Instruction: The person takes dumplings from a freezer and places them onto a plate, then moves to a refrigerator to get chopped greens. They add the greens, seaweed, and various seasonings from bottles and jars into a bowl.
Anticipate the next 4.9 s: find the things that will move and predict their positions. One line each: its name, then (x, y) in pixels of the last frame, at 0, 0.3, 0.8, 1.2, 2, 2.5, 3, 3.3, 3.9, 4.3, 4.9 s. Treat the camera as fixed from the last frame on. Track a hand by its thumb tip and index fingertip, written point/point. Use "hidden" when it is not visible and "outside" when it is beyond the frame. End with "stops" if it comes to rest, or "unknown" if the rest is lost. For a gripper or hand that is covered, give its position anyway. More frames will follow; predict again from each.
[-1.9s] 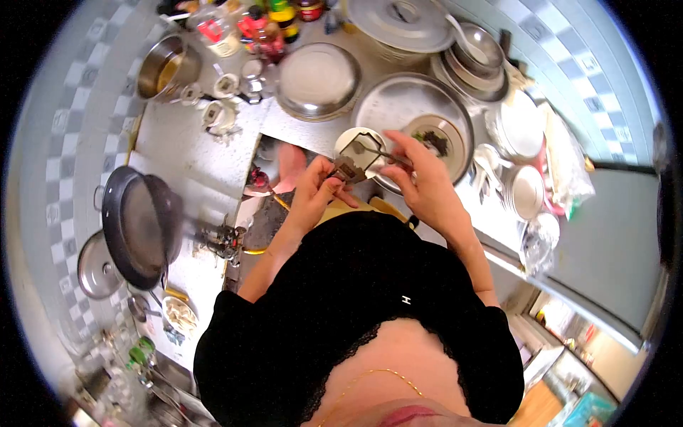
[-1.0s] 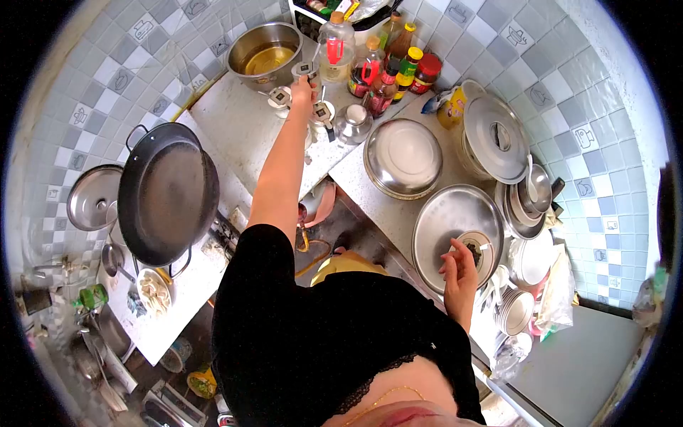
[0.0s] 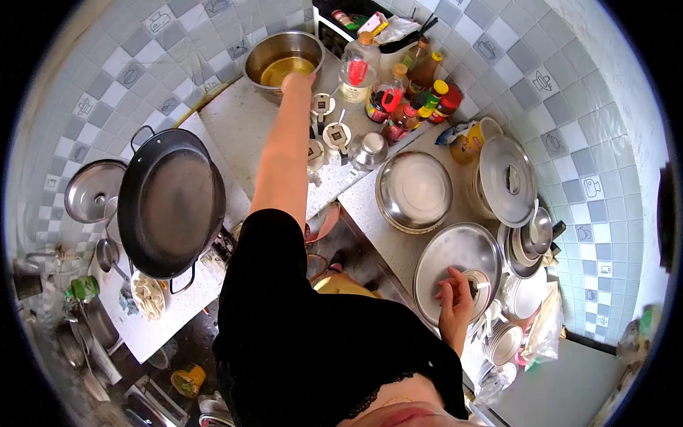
flat steel pot lid: (508, 179) (508, 179) (508, 179) (508, 180) (375, 99) (353, 97) (270, 66) (273, 55) stops
soy sauce jug with red handle: (387, 95) (387, 95) (387, 95) (387, 95) (387, 95) (387, 95) (387, 95) (387, 95) (387, 95) (389, 77) (487, 170)
orange jug cap: (400, 69) (400, 69) (400, 69) (400, 69) (400, 69) (400, 69) (400, 69) (400, 69) (400, 69) (397, 54) (555, 173)
left hand: (309, 76)/(298, 76) (291, 70)/(290, 68) (273, 77)/(270, 84) (361, 173)/(348, 159) (330, 117)/(335, 123) (313, 120)/(314, 123) (259, 84)/(259, 88) (269, 76)/(268, 81) (377, 101)/(375, 96) (401, 69)/(408, 78) (499, 160)/(488, 153)
right hand: (447, 282)/(448, 268) (453, 293)/(455, 280) (458, 287)/(459, 277) (508, 213)/(497, 214) (455, 220)/(459, 197) (418, 222)/(421, 203) (440, 260)/(442, 245) (445, 268)/(447, 254) (441, 274)/(443, 258) (452, 297)/(456, 283) (503, 300)/(511, 285)

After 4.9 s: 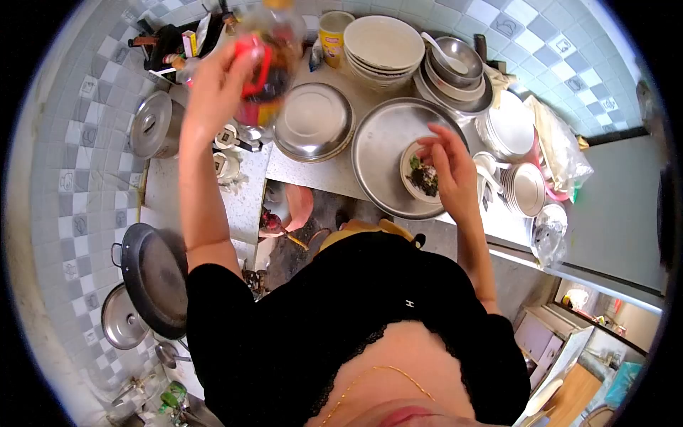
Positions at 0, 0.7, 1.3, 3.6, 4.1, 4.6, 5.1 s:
soy sauce jug with red handle: (265, 64) (413, 185) (412, 187) (410, 189) (407, 190) (405, 190) (399, 198)
orange jug cap: (277, 3) (445, 182) (516, 198) (526, 213) (526, 215) (521, 211) (441, 181)
left hand: (254, 50)/(253, 53) (390, 196)/(376, 187) (402, 191)/(391, 186) (409, 191)/(391, 185) (409, 192)/(391, 186) (407, 190)/(390, 186) (395, 198)/(384, 192)
right hand: (434, 146)/(431, 125) (432, 190)/(435, 174) (503, 201)/(512, 190) (510, 216)/(520, 207) (510, 216)/(521, 207) (505, 214)/(517, 202) (438, 187)/(434, 169)

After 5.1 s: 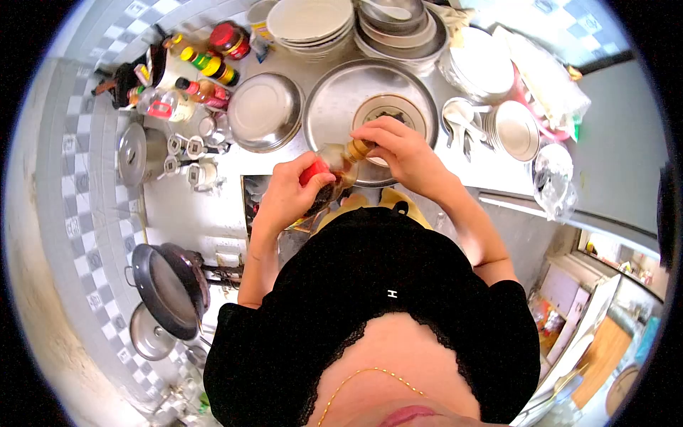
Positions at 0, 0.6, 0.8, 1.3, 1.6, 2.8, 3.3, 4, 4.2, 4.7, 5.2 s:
soy sauce jug with red handle: (329, 173) (248, 113) (201, 68) (218, 49) (232, 53) (230, 63) (230, 54) (228, 44) (226, 51) (211, 75) (173, 85)
orange jug cap: (362, 145) (265, 70) (165, 24) (196, 29) (218, 39) (219, 43) (232, 21) outside (243, 2) (213, 28) (167, 54)
red-labelled sauce bottle with black cap: (204, 92) (204, 92) (204, 92) (204, 92) (204, 92) (204, 92) (204, 92) (204, 92) (204, 92) (185, 84) (161, 89)
left hand: (329, 172)/(319, 169) (242, 106)/(237, 105) (177, 53)/(188, 56) (207, 38)/(222, 38) (224, 51)/(235, 51) (204, 53)/(192, 46) (200, 51)/(189, 44) (210, 40)/(197, 33) (202, 70)/(193, 65) (177, 63)/(171, 60) (160, 108)/(157, 109)
right hand: (376, 150)/(360, 133) (261, 53)/(297, 59) (290, 45)/(297, 56) (386, 125)/(382, 127) (364, 132)/(362, 132) (262, 99)/(265, 88) (231, 49)/(232, 52) (240, 45)/(243, 46) (238, 52)/(243, 52) (219, 74)/(223, 73) (175, 83)/(178, 84)

